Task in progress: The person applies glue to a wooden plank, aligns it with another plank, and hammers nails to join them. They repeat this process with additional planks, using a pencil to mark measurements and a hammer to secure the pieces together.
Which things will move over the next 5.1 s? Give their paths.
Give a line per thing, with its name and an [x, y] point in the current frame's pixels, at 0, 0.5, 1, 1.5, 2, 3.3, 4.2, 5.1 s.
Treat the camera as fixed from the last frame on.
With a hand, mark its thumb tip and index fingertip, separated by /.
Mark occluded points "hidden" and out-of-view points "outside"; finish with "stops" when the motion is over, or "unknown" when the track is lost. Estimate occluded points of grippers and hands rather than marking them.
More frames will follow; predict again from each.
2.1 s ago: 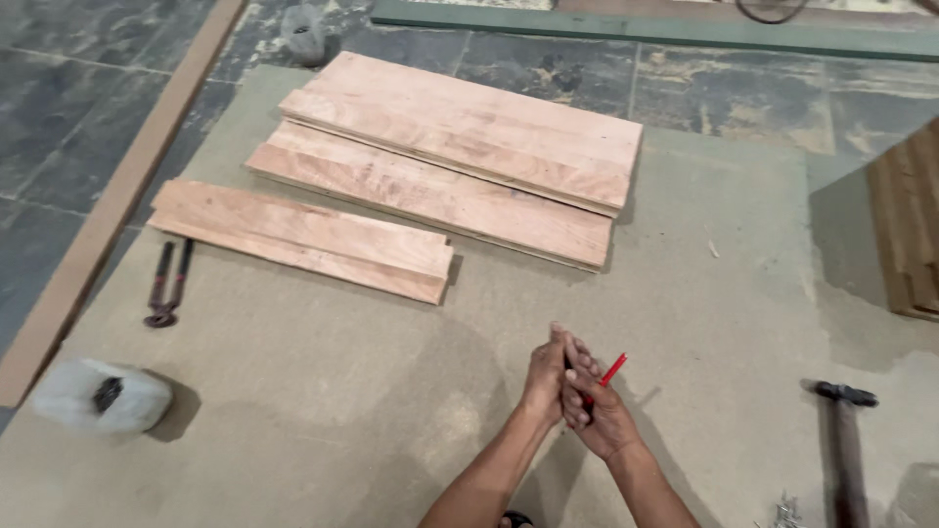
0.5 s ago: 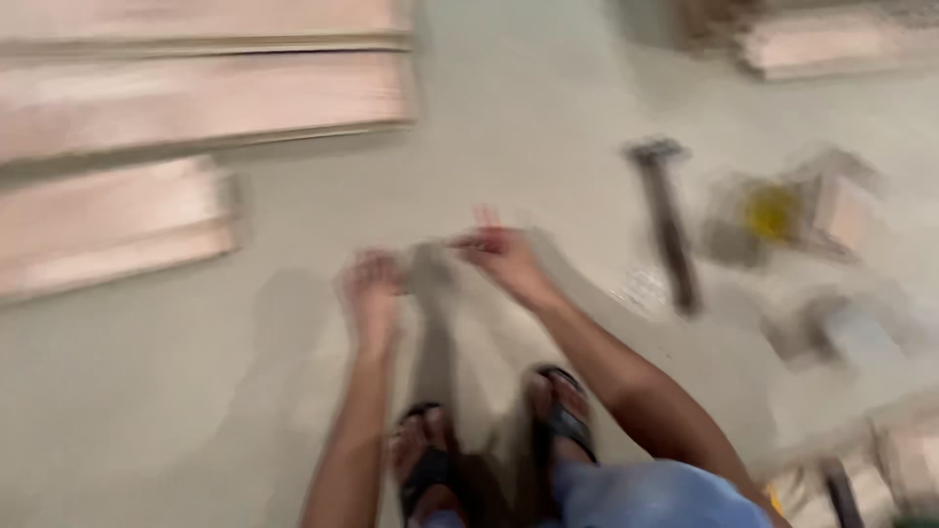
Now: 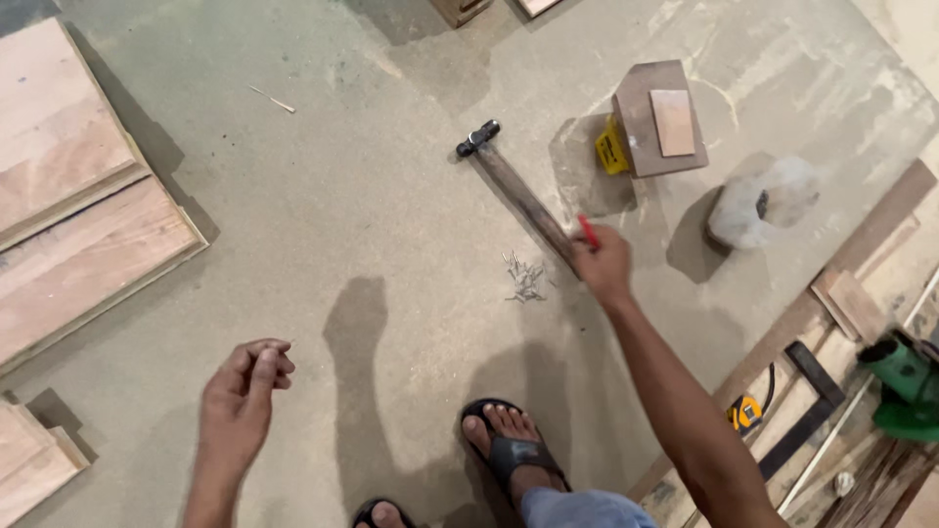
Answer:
red pencil: [588, 233] [624, 228] stops
plywood strip with JF lettering: [538, 6] [538, 6] [538, 6] outside [473, 128] [327, 294] [356, 249] [297, 305]
plywood strip with tree print: hidden hidden hidden outside [478, 166] [385, 267] [387, 235] [343, 276]
left hand: [278, 349]/[293, 347] [474, 191]/[468, 164] [562, 29]/outside [572, 41]/[545, 14] [372, 287]/[361, 255] [187, 441]/[160, 450] [288, 454]/[254, 395] [253, 404]/[246, 375]
right hand: [570, 241]/[570, 230] [522, 138]/[539, 109] [506, 125]/[529, 108] [504, 122]/[535, 96] [530, 128]/[525, 118] [446, 239]/[406, 217] [374, 183]/[379, 177] [343, 222]/[362, 237]

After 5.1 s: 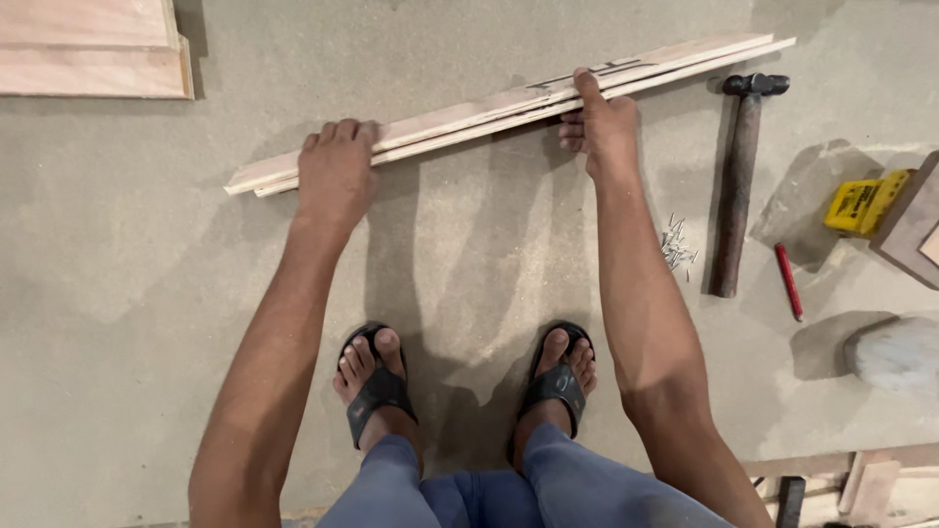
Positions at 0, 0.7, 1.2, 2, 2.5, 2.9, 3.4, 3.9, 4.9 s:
plywood strip with JF lettering: [506, 106] [354, 129] [364, 125] [409, 131] stops
plywood strip with tree print: [525, 116] [446, 155] [412, 165] [423, 160] hidden hidden hidden hidden hidden
left hand: [358, 164]/[369, 133] [287, 232]/[205, 144] [135, 195]/[94, 183] [151, 167]/[139, 168] [220, 186]/[160, 148] [206, 177]/[159, 157] [190, 170]/[157, 148] [159, 138]/[144, 154] [198, 145]/[162, 144]
right hand: [577, 63]/[569, 93] [644, 117]/[641, 115] [600, 88]/[631, 38] [635, 131]/[652, 99] [642, 138]/[659, 115] [641, 140]/[658, 115] [645, 133]/[656, 109] [640, 133]/[655, 111] [656, 107]/[660, 104]

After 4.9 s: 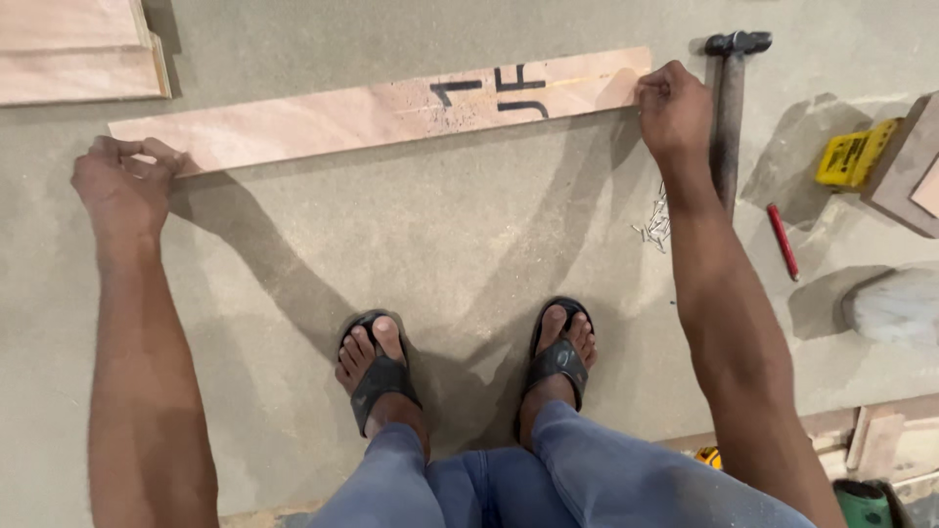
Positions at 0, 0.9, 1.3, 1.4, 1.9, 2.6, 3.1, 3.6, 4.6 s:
ball-peen hammer: [729, 135] [729, 135] [729, 135] [729, 135] [729, 135] [729, 135] [729, 135] [729, 135] [782, 123]
plywood strip with JF lettering: [387, 113] [386, 113] [385, 113] [385, 113] [395, 112] [391, 118] [402, 115] [416, 117] [470, 108]
left hand: [179, 141]/[142, 142] [193, 137]/[118, 155] [197, 143]/[122, 171] [197, 142]/[122, 169] [180, 143]/[120, 102] [417, 143]/[407, 129] [390, 154]/[404, 131] [385, 182]/[410, 148] [489, 121]/[510, 83]
right hand: [638, 71]/[643, 68] [633, 72]/[639, 58] [632, 72]/[642, 59] [631, 73]/[641, 61] [614, 76]/[657, 58] [505, 130]/[522, 100] [511, 127]/[520, 101] [619, 127]/[637, 88] [759, 139]/[800, 108]

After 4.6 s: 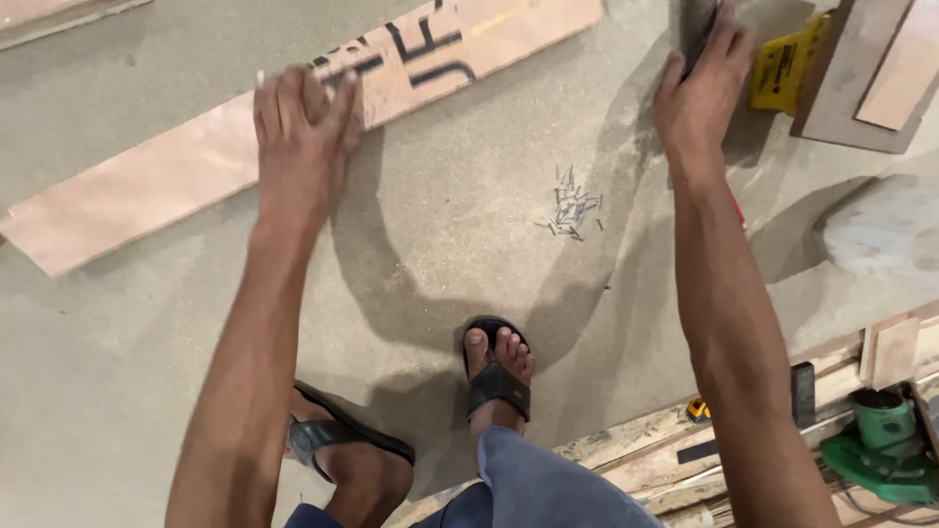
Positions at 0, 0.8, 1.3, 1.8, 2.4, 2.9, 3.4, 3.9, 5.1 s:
ball-peen hammer: [695, 37] [659, 76] [659, 131] [636, 186] [655, 156] [668, 115] [674, 134] stops
plywood strip with JF lettering: [323, 132] [331, 194] [331, 194] [331, 194] [331, 194] [331, 194] [331, 185] [331, 82] hidden
left hand: [355, 136]/[358, 87] [532, 187]/[541, 173] [549, 115]/[542, 107] [555, 101]/[553, 93] [535, 107]/[536, 98] [554, 173]/[553, 168] [310, 243]/[266, 176] [296, 157]/[245, 76] unknown
right hand: [681, 55]/[720, 4] [642, 77]/[695, 28] [652, 153]/[659, 132] [628, 222]/[639, 199] [644, 201]/[675, 173] [640, 101]/[666, 59] [461, 179]/[436, 115] [487, 59]/outside [380, 88]/outside

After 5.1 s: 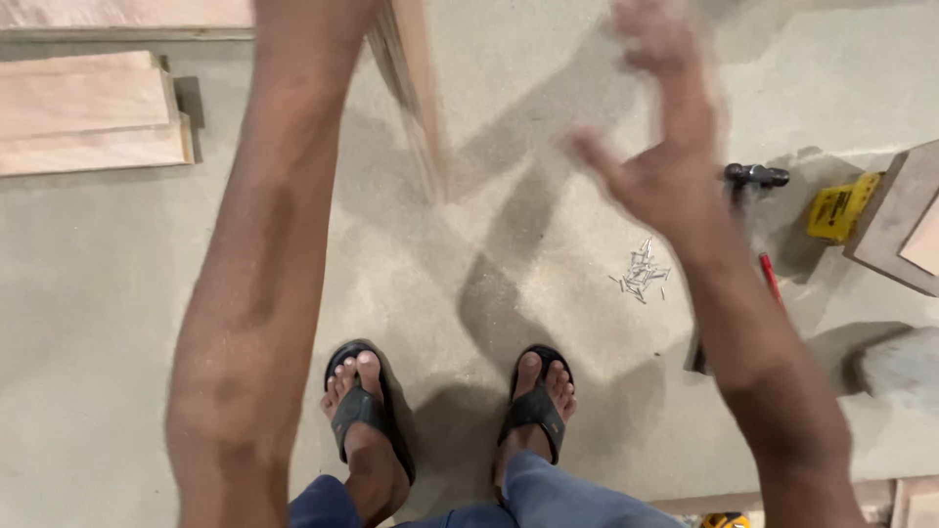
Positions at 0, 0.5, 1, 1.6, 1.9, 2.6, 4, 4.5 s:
plywood strip with JF lettering: hidden [387, 186] [447, 185] [449, 182] [476, 157] [478, 149] [482, 133] [489, 170]
plywood strip with tree print: hidden [380, 182] [457, 181] [450, 180] [475, 154] [477, 146] [481, 138] [488, 182]
right hand: [570, 127]/[620, 36] [542, 232]/[533, 142] [560, 206]/[560, 128] [533, 205]/[517, 148] [557, 185]/[540, 127] [565, 174]/[552, 118] [556, 142]/[551, 101] [559, 174]/[552, 154]

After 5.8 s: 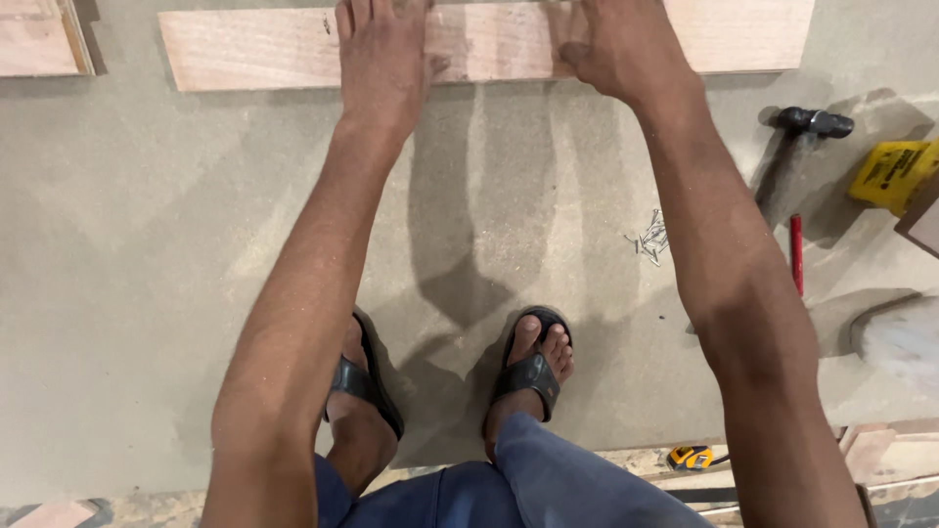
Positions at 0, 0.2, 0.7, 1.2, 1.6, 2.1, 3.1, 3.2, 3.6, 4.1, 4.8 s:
ball-peen hammer: [773, 198] [773, 198] [773, 198] [773, 198] [773, 198] [760, 204] [742, 231] [733, 233] [714, 249] [731, 251] [815, 281]
plywood strip with JF lettering: [487, 41] [485, 43] [499, 14] [525, 19] stops
plywood strip with tree print: [487, 43] [485, 44] [499, 15] [504, 39] [419, 135] [434, 150] stops
left hand: [448, 55]/outside [446, 81]/[434, 28] [425, 38]/outside [422, 76]/outside [315, 158]/[334, 92] [642, 218]/[644, 213] [639, 146]/[642, 138] [641, 141]/[642, 134] [642, 131]/[640, 123] [647, 142]/[647, 129] [623, 128]/[631, 108]
right hand: [561, 53]/outside [552, 75]/[544, 30] [555, 40]/[554, 6] [556, 52]/outside [490, 171]/[504, 108] [720, 225]/[762, 212] [722, 246]/[738, 221] [713, 251]/[728, 226] [693, 265]/[709, 242] [688, 277]/[746, 246] [732, 293]/[824, 284]

